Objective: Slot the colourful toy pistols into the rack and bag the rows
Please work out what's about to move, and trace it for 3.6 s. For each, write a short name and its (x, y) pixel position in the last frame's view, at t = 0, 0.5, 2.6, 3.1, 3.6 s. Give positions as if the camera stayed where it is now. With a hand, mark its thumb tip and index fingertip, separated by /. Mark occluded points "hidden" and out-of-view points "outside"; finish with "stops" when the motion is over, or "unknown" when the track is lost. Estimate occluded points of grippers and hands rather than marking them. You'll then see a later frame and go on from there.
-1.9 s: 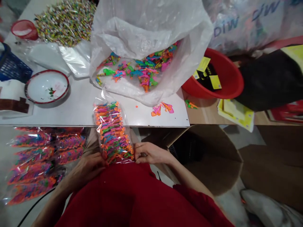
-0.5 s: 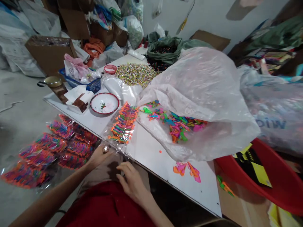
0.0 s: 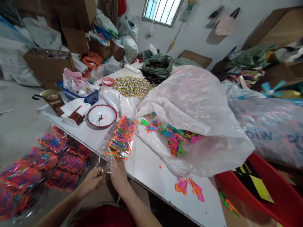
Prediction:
clear bag of racked toy pistols: (122, 137) (121, 136) hidden hidden outside
left hand: (109, 171)/(104, 176) (109, 161)/(111, 157) unknown
right hand: (114, 165)/(110, 156) (113, 172)/(108, 160) (112, 200)/(110, 200) (91, 161)/(89, 157) (99, 158)/(96, 150)

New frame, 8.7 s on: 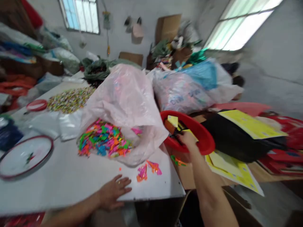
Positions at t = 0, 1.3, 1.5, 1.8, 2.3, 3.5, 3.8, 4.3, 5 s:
black plastic slotted rack: hidden (98, 179) (101, 178) (101, 179) (101, 175) (98, 184) (96, 188) (95, 187) (95, 179)
pink and orange toy pistol: hidden (107, 155) (87, 172) (94, 184) (79, 182) (71, 182) hidden hidden hidden
blue toy pistol: hidden hidden hidden hidden hidden (81, 174) (75, 175) (75, 174) (71, 169)
pink toy pistol: hidden hidden hidden hidden hidden hidden hidden (102, 149) (81, 179)
left hand: (121, 207)/(133, 190) (79, 196)/(82, 185) (82, 196)/(83, 181) (79, 197)/(83, 183) (78, 194)/(82, 182) (71, 183)/(71, 164) (68, 189)/(77, 173) (67, 189)/(78, 173) (66, 183)/(76, 167)
right hand: (180, 133)/(181, 133) (102, 161)/(103, 159) (84, 188)/(87, 181) (84, 191)/(82, 190) (82, 195)/(78, 193) (83, 178)/(79, 175) (80, 178)/(79, 175) (107, 145)/(104, 145) (78, 190)/(77, 187)

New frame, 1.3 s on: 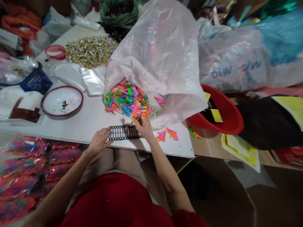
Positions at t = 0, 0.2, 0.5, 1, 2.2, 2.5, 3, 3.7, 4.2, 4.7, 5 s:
black plastic slotted rack: (125, 132) (128, 132) (128, 132) (128, 130) (130, 135) (130, 137) (127, 136) (126, 131) stops
pink and orange toy pistol: (136, 115) (120, 125) (124, 135) (110, 131) (109, 129) hidden hidden hidden hidden hidden hidden
blue toy pistol: hidden hidden hidden hidden (112, 126) (110, 125) (111, 124) (107, 120) (109, 123) stops
pink toy pistol: hidden hidden hidden hidden hidden hidden (129, 110) (113, 129) (106, 131) (107, 129) (107, 128)
left hand: (112, 140)/(113, 133) (113, 140)/(113, 131) (111, 140)/(113, 132) (110, 138)/(112, 131) (109, 130)/(108, 116) (108, 133)/(113, 124) (107, 133)/(113, 124) (105, 129)/(110, 119) (107, 127)/(111, 119) (110, 130)/(110, 120) (110, 129)/(110, 120)
right hand: (132, 119)/(132, 118) (119, 136)/(120, 132) (116, 137)/(115, 136) (114, 140)/(111, 138) (114, 129)/(111, 126) (112, 128)/(110, 126) (134, 107)/(130, 107) (111, 136)/(111, 133) (113, 136)/(110, 137) unknown

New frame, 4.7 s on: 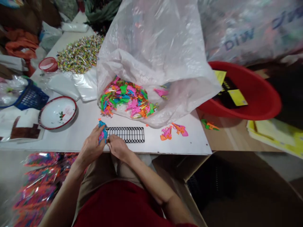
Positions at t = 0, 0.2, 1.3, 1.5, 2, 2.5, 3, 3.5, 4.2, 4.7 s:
pink toy pistol: (133, 107) (132, 107) (106, 123) (109, 125) (106, 128) (106, 128) (107, 128) (105, 126) hidden hidden
pink toy pistol: hidden hidden hidden hidden (133, 110) (136, 109) (120, 138) (108, 134) stops

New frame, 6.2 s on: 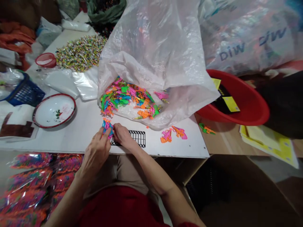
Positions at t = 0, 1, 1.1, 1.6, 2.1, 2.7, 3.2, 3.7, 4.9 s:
orange toy pistol: (143, 113) (130, 118) (128, 120) (129, 130) (132, 140) (114, 139) (111, 136) (111, 136) (117, 135)
right hand: (113, 130)/(112, 129) (133, 127)/(135, 126) (130, 127)/(132, 128) (122, 144)/(119, 139) (120, 144)/(119, 143) (115, 142)/(113, 142) (122, 125)/(120, 122) (106, 119)/(101, 119) (149, 108)/(148, 106)

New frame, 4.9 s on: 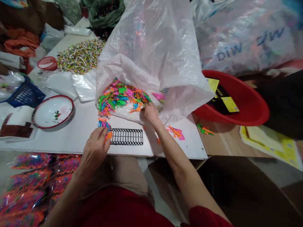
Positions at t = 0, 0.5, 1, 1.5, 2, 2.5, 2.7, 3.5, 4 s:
orange and blue toy pistol: (139, 107) (125, 108) (127, 131) (116, 126) (112, 131) (110, 133) (112, 132) (108, 128) (109, 127)
green and pink toy pistol: hidden hidden hidden hidden (149, 113) (149, 113) (149, 113) (119, 133) (110, 136)
right hand: (147, 109)/(145, 107) (126, 119)/(126, 116) (116, 132)/(116, 131) (116, 132)/(114, 130) (114, 131)/(113, 131) (127, 127)/(124, 124) (157, 112)/(153, 111) (115, 141)/(114, 140) (114, 143)/(112, 143)

